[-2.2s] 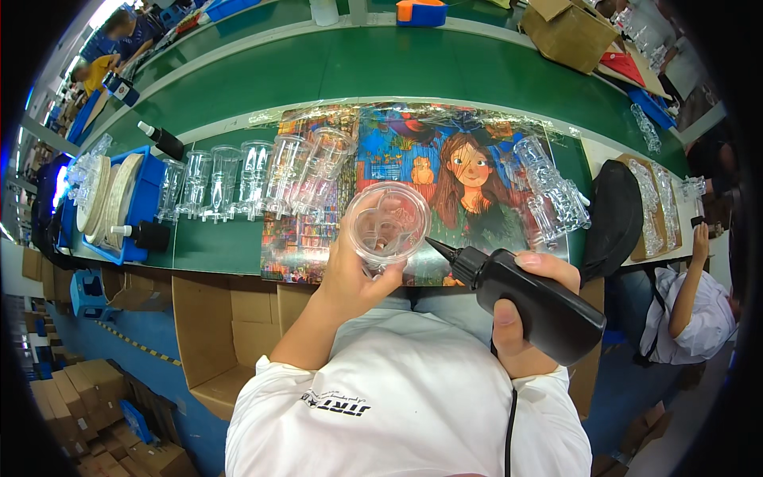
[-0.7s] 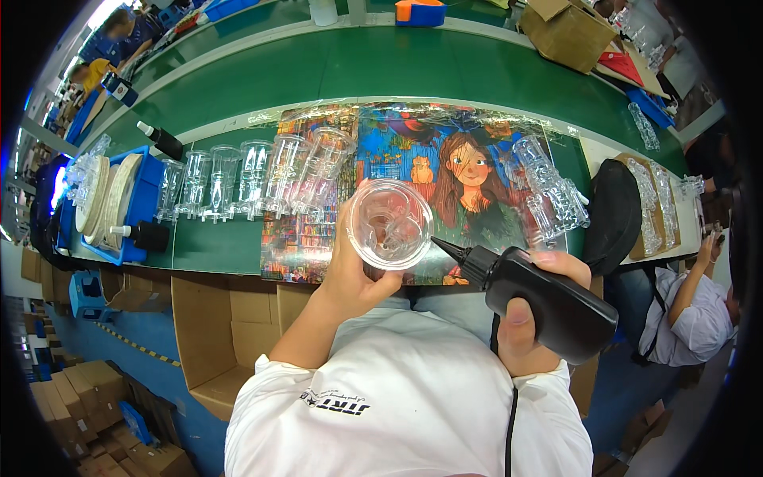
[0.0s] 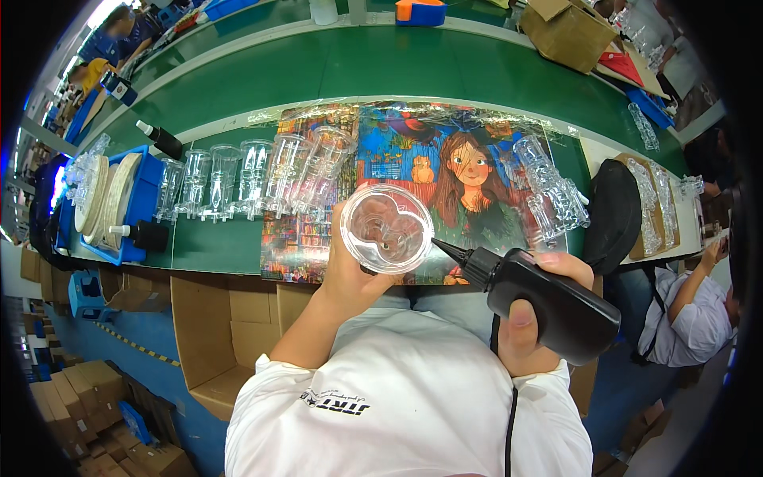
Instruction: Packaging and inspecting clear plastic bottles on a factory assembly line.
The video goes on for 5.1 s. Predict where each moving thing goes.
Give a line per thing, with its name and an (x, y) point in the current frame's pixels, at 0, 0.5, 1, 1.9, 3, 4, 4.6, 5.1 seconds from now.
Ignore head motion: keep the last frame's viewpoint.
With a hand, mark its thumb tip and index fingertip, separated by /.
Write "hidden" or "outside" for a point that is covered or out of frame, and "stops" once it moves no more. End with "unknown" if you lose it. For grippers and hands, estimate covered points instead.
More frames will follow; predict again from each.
black glue bottle: (544, 304) (544, 306) (542, 309) (540, 314) (528, 326) (492, 172) (502, 173) (502, 173)
clear plastic figure legs piece: (386, 229) (387, 230) (384, 239) (379, 245) (373, 238) (364, 227) (368, 228) (601, 278)
left hand: (405, 265)/(373, 202) (406, 266)/(364, 201) (413, 268)/(370, 209) (416, 258)/(374, 230) (411, 254)/(361, 218) (404, 247)/(357, 204) (418, 254)/(371, 201) (475, 321)/(474, 227)
right hand: (502, 309)/(544, 256) (501, 313)/(543, 260) (496, 317)/(540, 261) (492, 326)/(521, 274) (480, 347)/(513, 288) (504, 168)/(486, 154) (523, 209)/(496, 195) (584, 289)/(575, 262)

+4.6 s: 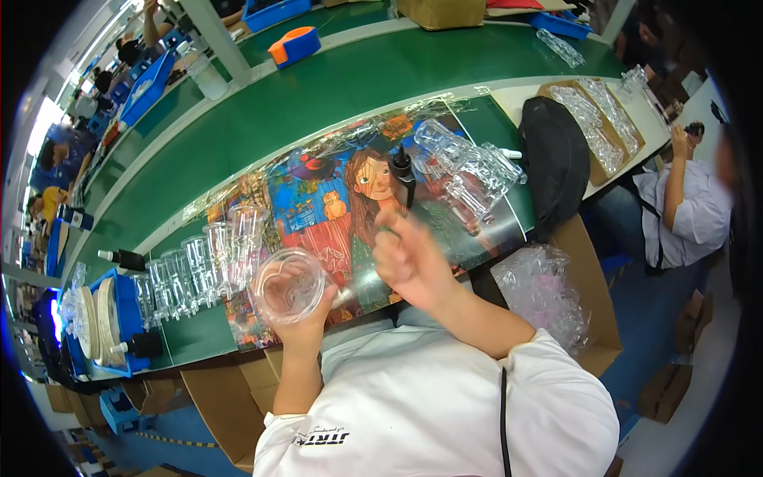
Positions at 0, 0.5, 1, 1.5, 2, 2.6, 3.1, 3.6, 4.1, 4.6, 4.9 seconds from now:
clear plastic figure legs piece: (290, 286) (549, 235) (528, 186) (581, 218) (470, 279) (453, 321) (383, 350) (378, 351) (378, 354) (381, 357) (383, 359)
clear plastic figure torso piece: (467, 167) (467, 167) (467, 167) (505, 162) (356, 250) (277, 280) (278, 273) (283, 272) (284, 275) stops
left hand: (344, 290)/(284, 262) (411, 337)/(374, 251) (374, 311)/(347, 247) (405, 297)/(379, 228) (286, 269)/(284, 220) (181, 275)/(207, 234) (165, 253)/(187, 202) (169, 251)/(196, 197) (170, 253)/(197, 203) (180, 255)/(211, 212) (170, 260)/(201, 208)
right hand: (432, 204)/(396, 204) (530, 256)/(514, 231) (543, 178)/(500, 166) (595, 222)/(548, 184) (475, 324)/(411, 251) (422, 380)/(378, 326) (385, 363)/(357, 337) (380, 363)/(353, 338) (379, 368)/(351, 342) stops

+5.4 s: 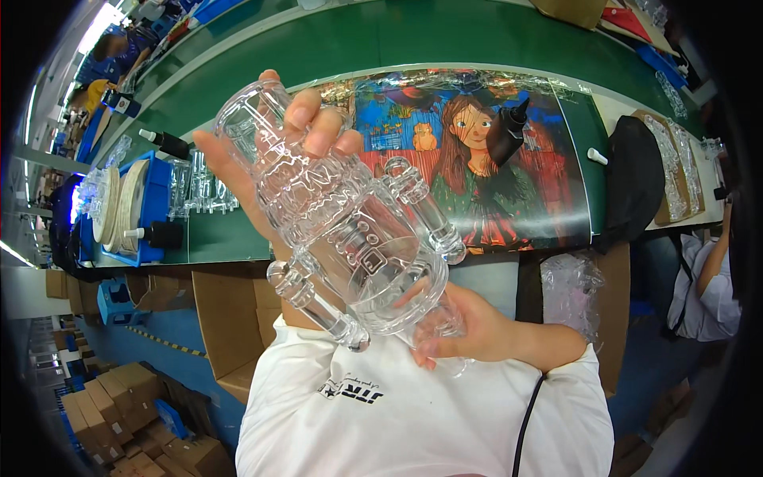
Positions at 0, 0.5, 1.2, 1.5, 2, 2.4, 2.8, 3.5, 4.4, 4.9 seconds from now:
clear plastic figure legs piece: (424, 322) (432, 318) (454, 333) (465, 339) (468, 328) (583, 264) (585, 48) (526, 50) (525, 84) (540, 90)
clear plastic figure torso piece: (334, 212) (343, 203) (345, 201) (379, 196) (352, 199) (512, 61) outside outside (555, 30) (571, 38)
left hand: (194, 147)/(260, 68) (210, 132)/(277, 65) (241, 116)/(292, 96) (277, 113)/(325, 89) (239, 133)/(285, 87) (229, 145)/(270, 91) (270, 133)/(295, 92) (295, 129)/(315, 108) (316, 125)/(332, 127) (331, 126)/(347, 129)
right hand: (418, 351)/(396, 302) (426, 340)/(398, 298) (468, 287)/(401, 315) (483, 298)/(411, 322) (492, 297)/(418, 312) (571, 318)/(560, 216) (586, 62)/(579, 29) (517, 64)/(524, 42) (502, 83)/(516, 65) (512, 86)/(521, 67)

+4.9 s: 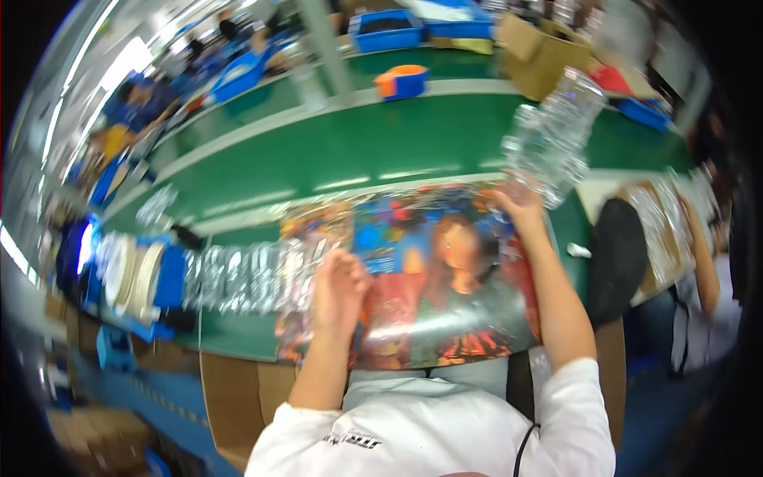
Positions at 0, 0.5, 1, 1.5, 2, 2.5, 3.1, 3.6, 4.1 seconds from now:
clear plastic figure legs piece: (525, 194) (517, 193) (516, 195) (514, 192) (515, 192) (515, 192) (516, 193) (524, 195) (510, 202)
clear plastic figure torso piece: (554, 134) (553, 139) (551, 138) (551, 137) (552, 136) (552, 136) (550, 136) (551, 138) (520, 133)
right hand: (498, 195)/(507, 172) (502, 200)/(510, 174) (503, 198)/(509, 173) (504, 196)/(509, 172) (504, 196)/(509, 173) (504, 196)/(509, 172) (503, 197)/(508, 172) (499, 201)/(509, 178) (487, 203)/(494, 186)

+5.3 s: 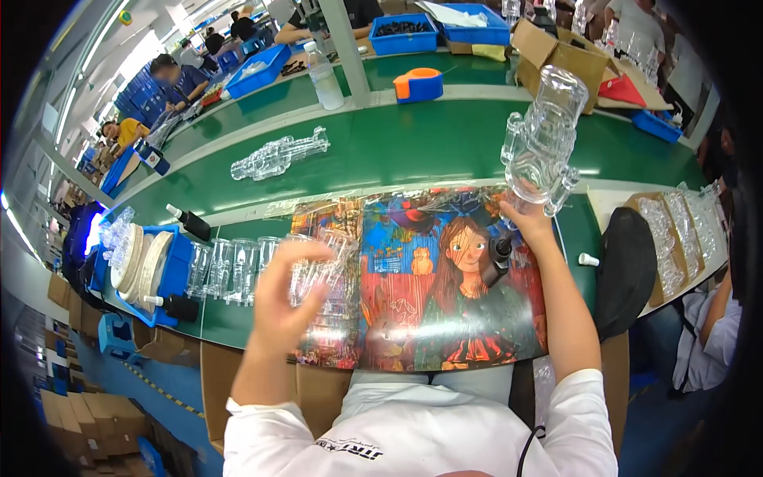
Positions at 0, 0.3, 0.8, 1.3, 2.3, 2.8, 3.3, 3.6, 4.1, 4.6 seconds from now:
clear plastic figure torso piece: (544, 135) (539, 135) (540, 138) (542, 132) (545, 127) (537, 129) (528, 128) (523, 124) stops
clear plastic nutcracker-shaped bottle: (279, 155) (279, 155) (305, 150) (334, 145) (406, 263) (406, 266) stops
left hand: (326, 276)/(322, 247) (304, 164)/(299, 135) (330, 162)/(337, 133) (350, 160)/(372, 143) (404, 319)/(433, 321) (403, 320)/(435, 320) (387, 315)/(433, 304) (359, 314)/(399, 291) (343, 300)/(357, 282) (350, 298)/(353, 287)

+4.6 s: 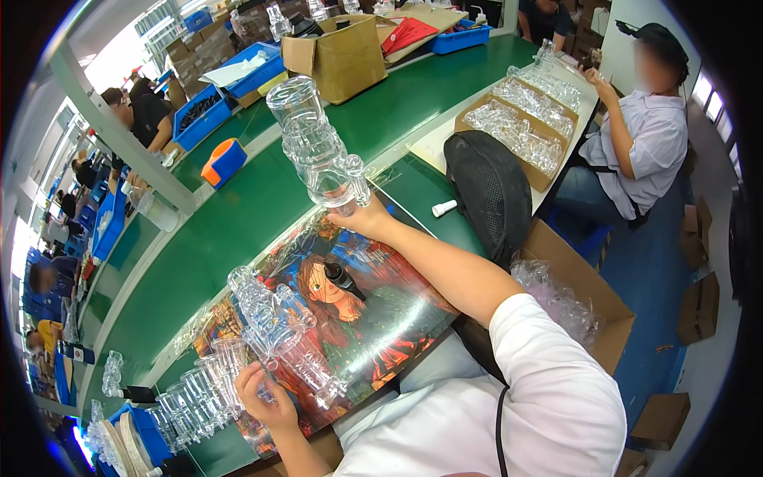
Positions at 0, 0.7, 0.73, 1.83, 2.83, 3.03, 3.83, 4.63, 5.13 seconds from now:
clear plastic figure legs piece: (346, 206) (352, 202) (354, 199) (357, 192) (389, 160) (412, 204) (433, 244) stops
clear plastic figure torso piece: (315, 143) (330, 134) (336, 133) (363, 115) (373, 81) (366, 137) (386, 209) stops
left hand: (266, 382)/(260, 373) (268, 378)/(262, 369) (271, 377)/(265, 367) (275, 369)/(267, 363) (222, 425)/(214, 421) (221, 427)/(212, 423) (218, 434)/(210, 431) (218, 422)/(212, 416) (175, 319)/(149, 291)
right hand: (330, 217)/(331, 201) (333, 217)/(334, 197) (336, 216)/(337, 195) (352, 194)/(347, 173) (376, 168)/(382, 150) (412, 227)/(424, 202) (446, 261)/(454, 226) (435, 267)/(451, 218) (444, 251)/(457, 210)

